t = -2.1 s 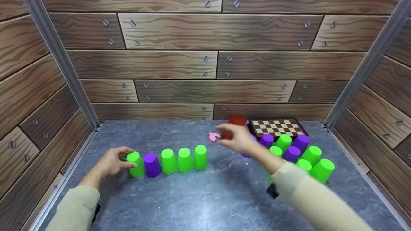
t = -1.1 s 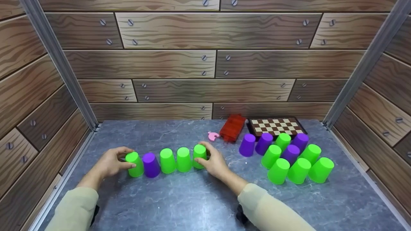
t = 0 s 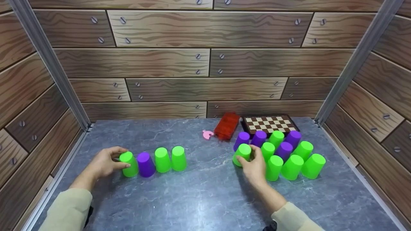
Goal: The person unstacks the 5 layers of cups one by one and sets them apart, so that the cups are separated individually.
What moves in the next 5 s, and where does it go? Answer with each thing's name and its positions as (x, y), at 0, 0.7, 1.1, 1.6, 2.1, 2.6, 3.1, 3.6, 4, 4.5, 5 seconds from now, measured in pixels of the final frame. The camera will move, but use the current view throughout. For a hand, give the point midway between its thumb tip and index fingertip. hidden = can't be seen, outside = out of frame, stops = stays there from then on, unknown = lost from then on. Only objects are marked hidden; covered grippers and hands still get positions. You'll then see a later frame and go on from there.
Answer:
green plastic cup: (179, 158) (179, 158) (179, 158) (179, 158) (179, 158) (179, 158) (179, 158) (181, 161) (201, 159) (234, 161) (249, 168)
right hand: (248, 153) (253, 153) (254, 152) (256, 145) (221, 135) (193, 149) (183, 153) (186, 157) (207, 155) (239, 156) (253, 163)

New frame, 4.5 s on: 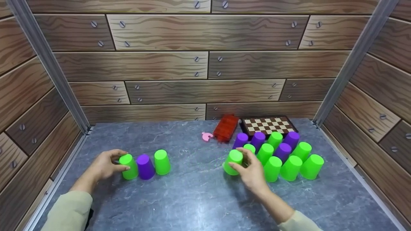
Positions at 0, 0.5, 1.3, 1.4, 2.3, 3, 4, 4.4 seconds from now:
green plastic cup: (233, 162) (248, 169) (252, 170) stops
green plastic cup: (162, 162) (162, 162) (162, 162) (162, 162) (162, 162) (162, 162) (172, 162) (194, 161)
right hand: (238, 158) (252, 164) (256, 165) (257, 165) (250, 147) (178, 149) (178, 158) (199, 157)

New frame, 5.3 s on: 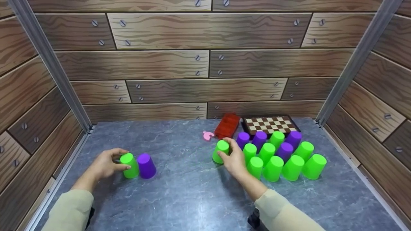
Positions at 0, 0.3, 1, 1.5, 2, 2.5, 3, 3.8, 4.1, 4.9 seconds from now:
purple plastic cup: (146, 166) (146, 166) (146, 166) (146, 166) (146, 166) (147, 167) (163, 168) (220, 171) (226, 174) (226, 174)
green plastic cup: (130, 166) (130, 166) (130, 166) (130, 166) (130, 166) (130, 166) (130, 166) (130, 166) (130, 165) (146, 156)
left hand: (139, 162) (139, 163) (139, 163) (140, 162) (139, 162) (139, 162) (139, 162) (139, 163) (139, 163) (154, 153)
right hand: (226, 148) (230, 145) (231, 141) (193, 139) (152, 155) (152, 163) (167, 163) (223, 166) (230, 170) (230, 170)

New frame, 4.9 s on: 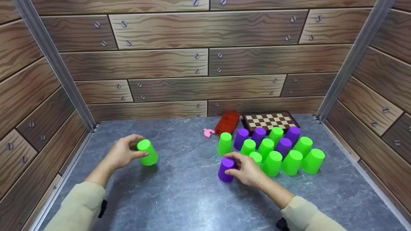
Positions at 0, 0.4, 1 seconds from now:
green plastic cup: (148, 152) (170, 145) (194, 146)
left hand: (155, 149) (177, 142) (202, 144)

